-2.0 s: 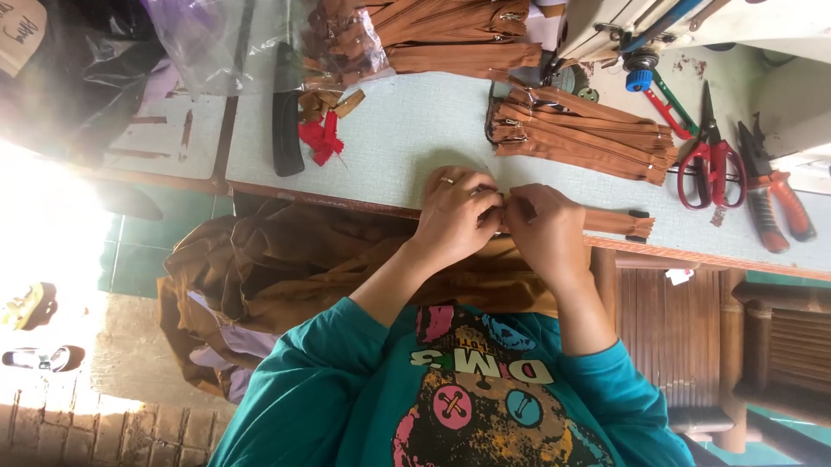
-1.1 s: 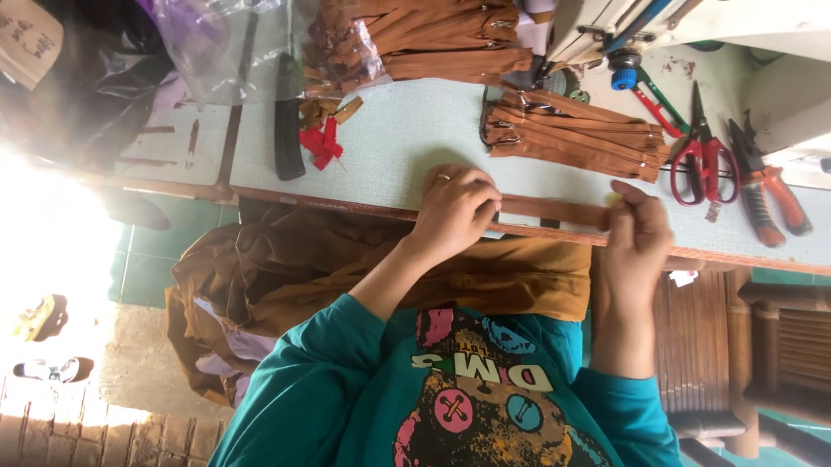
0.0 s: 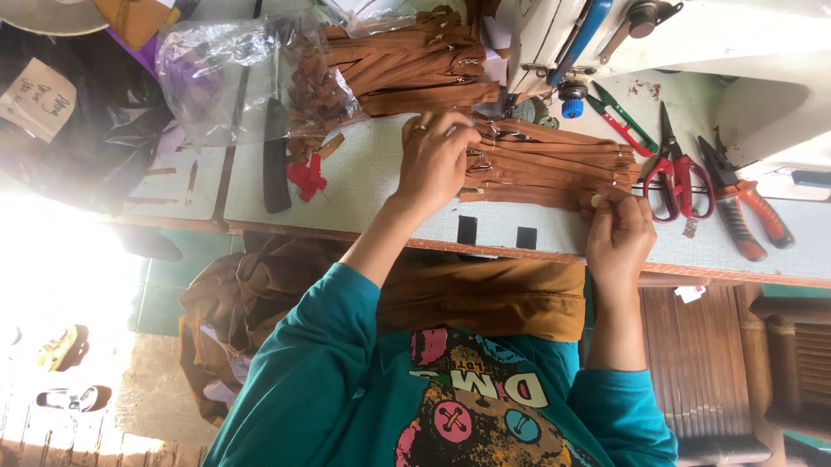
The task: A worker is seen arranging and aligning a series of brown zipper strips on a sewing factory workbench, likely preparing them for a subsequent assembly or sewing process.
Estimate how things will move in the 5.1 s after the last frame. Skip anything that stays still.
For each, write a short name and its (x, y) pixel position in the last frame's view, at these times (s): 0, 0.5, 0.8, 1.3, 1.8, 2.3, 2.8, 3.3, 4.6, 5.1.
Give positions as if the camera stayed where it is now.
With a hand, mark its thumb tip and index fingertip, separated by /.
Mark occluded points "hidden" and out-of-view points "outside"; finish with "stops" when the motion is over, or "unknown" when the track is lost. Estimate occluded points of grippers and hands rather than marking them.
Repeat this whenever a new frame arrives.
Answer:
small pale yellow chalk: (597, 200) (614, 209) (617, 208) hidden hidden hidden hidden (659, 234) hidden (572, 217)
brown zipper: hidden hidden hidden (547, 234) (541, 238) (539, 237) (537, 238) (535, 243) (522, 237) (541, 208)
left hand: (458, 145)/(475, 143) (490, 171)/(496, 157) (489, 156)/(496, 152) (487, 230)/(487, 230) (480, 232)/(477, 234) (468, 240)/(476, 236) (468, 237)/(472, 233) (466, 234)/(467, 239) (461, 234)/(462, 234) (485, 208)/(486, 206)
right hand: (608, 201)/(598, 196) (628, 210)/(618, 204) (630, 212)/(623, 209) (642, 250)/(644, 260) (611, 235)/(643, 228) (607, 239)/(639, 235) (609, 241)/(646, 237) (618, 238)/(657, 229) (475, 236)/(474, 234) (585, 219)/(584, 217)

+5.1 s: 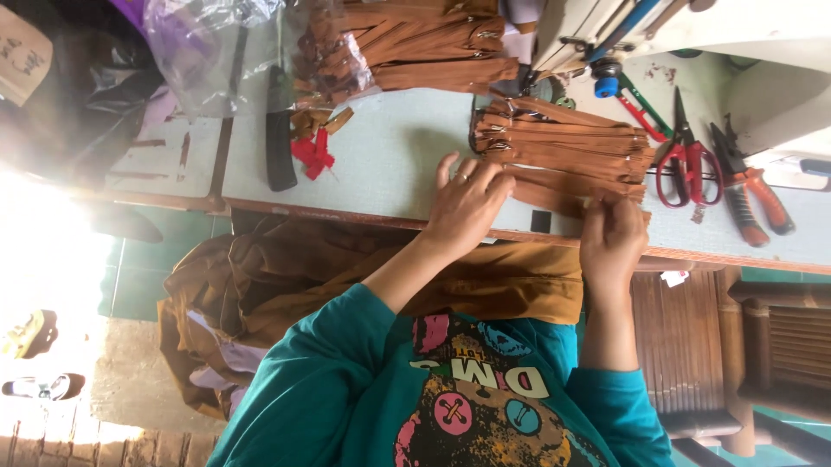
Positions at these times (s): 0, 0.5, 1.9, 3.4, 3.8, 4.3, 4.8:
small pale yellow chalk: (588, 202) (610, 181) (661, 202) (693, 218) (635, 217) (566, 216) (500, 215)
brown zipper: hidden hidden (557, 221) (558, 225) (563, 228) (573, 224) (567, 222)
left hand: (502, 192)/(504, 189) (494, 142)/(509, 127) (492, 217)/(493, 215) (487, 216)/(485, 221) stops
right hand: (601, 204)/(600, 202) (621, 183)/(617, 172) (613, 217)/(650, 199) (648, 229)/(680, 214) (517, 220)/(511, 213) (500, 214)/(495, 207) (504, 219)/(502, 212)

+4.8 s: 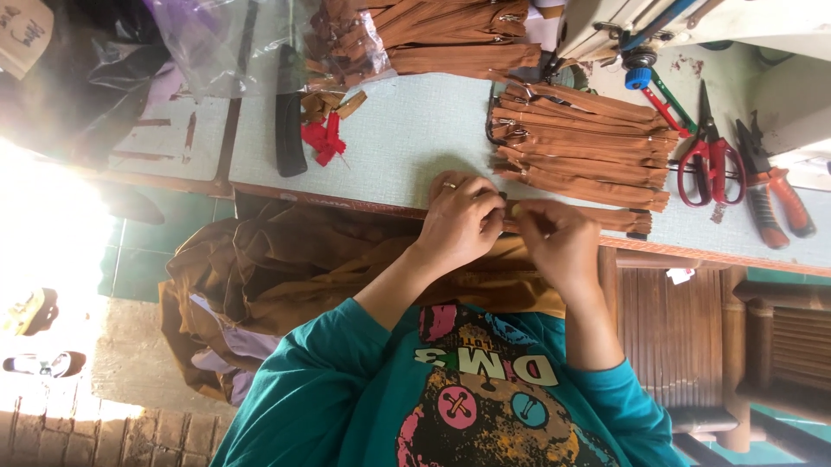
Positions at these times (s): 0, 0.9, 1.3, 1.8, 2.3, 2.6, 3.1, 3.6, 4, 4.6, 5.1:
small pale yellow chalk: (515, 209) (609, 206) (617, 188) (627, 167) (609, 168) (655, 163) (618, 174) (586, 183) (598, 183) (585, 192) (620, 214)
brown zipper: (584, 218) (583, 216) (588, 184) (578, 183) hidden hidden hidden hidden hidden hidden hidden
brown zipper: hidden hidden hidden (602, 106) (594, 146) (626, 157) hidden hidden hidden hidden hidden
brown zipper: hidden hidden hidden hidden hidden hidden hidden hidden (593, 113) (594, 112) (590, 219)
left hand: (498, 211)/(499, 210) (540, 201)/(541, 199) (545, 185)/(549, 183) (516, 100)/(532, 79) (531, 157)/(539, 156) (537, 167)/(539, 174) (514, 118)/(526, 119) (511, 111)/(512, 113) (510, 116)/(512, 100) (507, 101)/(513, 103) (527, 224)/(526, 223)
right hand: (519, 214)/(517, 206) (621, 218)/(607, 209) (642, 184)/(635, 169) (632, 180)/(635, 153) (612, 172)/(608, 166) (659, 166)/(657, 163) (594, 194)/(591, 196) (594, 184)/(590, 185) (604, 184)/(598, 181) (598, 195)/(586, 191) (629, 215)/(625, 210)

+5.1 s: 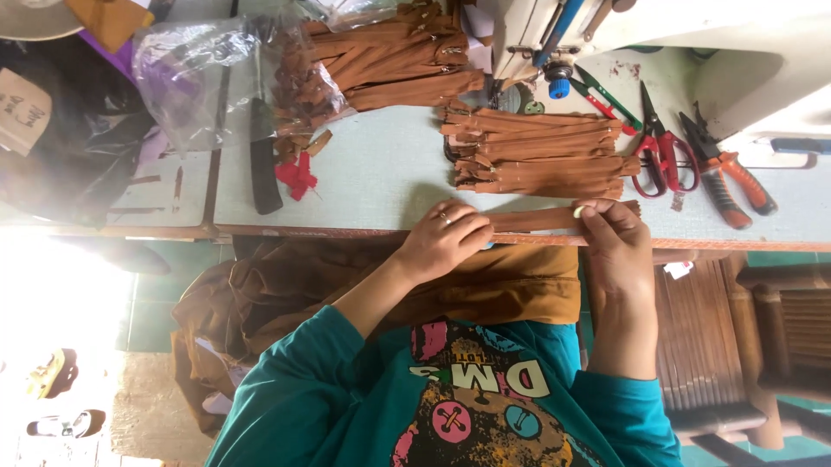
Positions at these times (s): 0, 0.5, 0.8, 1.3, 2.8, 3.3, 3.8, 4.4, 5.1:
small pale yellow chalk: (579, 211) hidden hidden hidden hidden hidden (539, 206) (530, 199) (518, 192)
brown zipper: (549, 219) (539, 221) (541, 219) (538, 219) (547, 217) (538, 218) (513, 230) (550, 180) (562, 167)
left hand: (488, 230)/(489, 230) (482, 227)/(487, 225) (479, 234)/(484, 227) (470, 218)/(474, 213) (465, 223)/(463, 220) (465, 221)/(466, 219) (468, 222)/(471, 219) (498, 188)/(497, 185) (478, 144)/(478, 141)
right hand: (587, 211)/(583, 207) (602, 235)/(598, 237) (586, 242)/(584, 240) (597, 240)/(589, 235) (482, 205)/(480, 200) (475, 224)/(473, 220) (548, 207)/(540, 202) (579, 174)/(575, 174) (524, 192)/(518, 190)

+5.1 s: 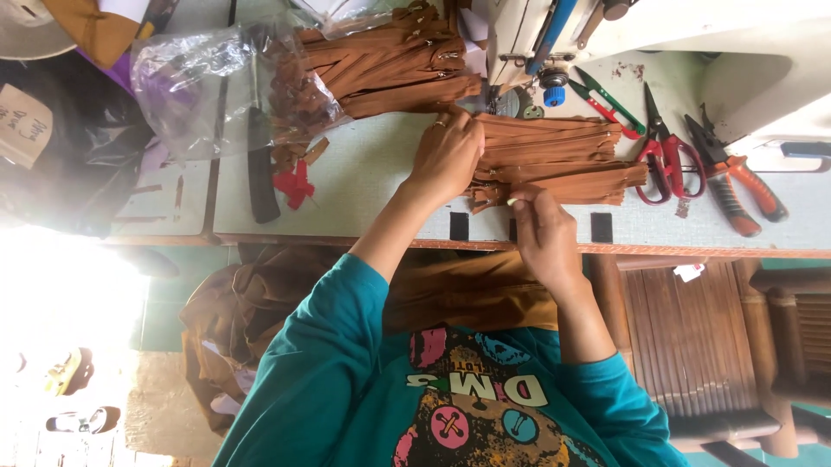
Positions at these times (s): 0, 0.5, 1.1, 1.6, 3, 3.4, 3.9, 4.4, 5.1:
small pale yellow chalk: (513, 201) (519, 196) (583, 231) hidden hidden hidden hidden (508, 230) hidden
brown zipper: hidden (537, 137) (539, 211) (537, 225) (533, 227) (533, 227) (533, 227) (531, 231) (546, 227)
left hand: (474, 151)/(474, 148) (475, 128)/(481, 124) (473, 223)/(479, 225) (468, 231)/(480, 232) (466, 231)/(469, 229) (464, 231)/(468, 230) (464, 232)/(467, 228) (461, 232)/(462, 229) (458, 231)/(459, 228)
right hand: (519, 201)/(513, 199) (528, 197)/(523, 197) (593, 234)/(587, 228) (591, 247)/(592, 244) (601, 250)/(594, 251) (584, 258)/(580, 259) (591, 253)/(589, 253) (514, 233)/(514, 225) (475, 213)/(473, 210)

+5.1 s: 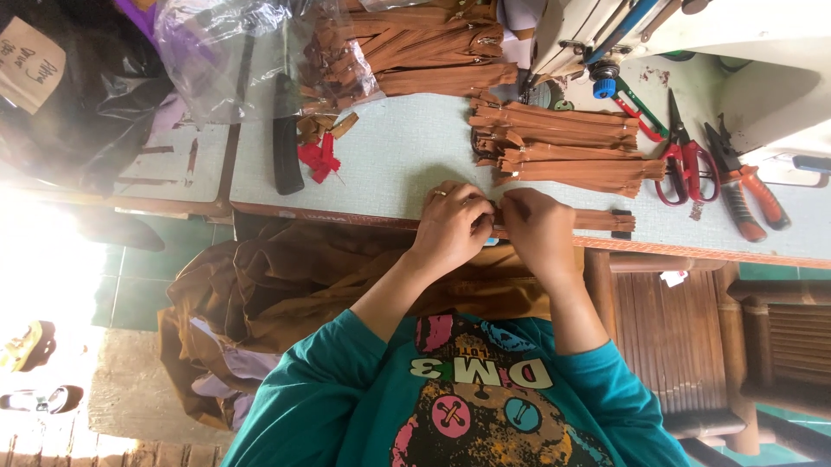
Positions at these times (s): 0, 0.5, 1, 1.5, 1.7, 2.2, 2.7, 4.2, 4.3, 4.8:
small pale yellow chalk: hidden hidden (557, 225) (617, 171) (594, 181) (583, 181) (589, 206) (590, 205) (590, 211) hidden
brown zipper: (576, 219) (568, 218) (542, 221) (595, 177) (592, 167) (592, 167) hidden hidden hidden hidden
brown zipper: hidden hidden hidden hidden hidden (560, 133) (567, 175) (578, 211) (569, 214) (567, 224)
left hand: (487, 218)/(488, 214) (487, 217)/(489, 213) (497, 213)/(499, 209) (536, 174)/(536, 159) (490, 136)/(495, 126) (492, 133)/(494, 127) (521, 196)/(522, 201) (541, 233)/(547, 218) (520, 220)/(525, 215) (516, 218)/(509, 219)
right hand: (506, 201)/(504, 198) (499, 220)/(498, 214) (568, 225)/(558, 221) (629, 171)/(621, 165) (603, 180)/(597, 177) (590, 183)/(583, 178) (595, 202)/(593, 203) (600, 207)/(592, 203) (600, 214)/(593, 212) (624, 246)/(616, 248)

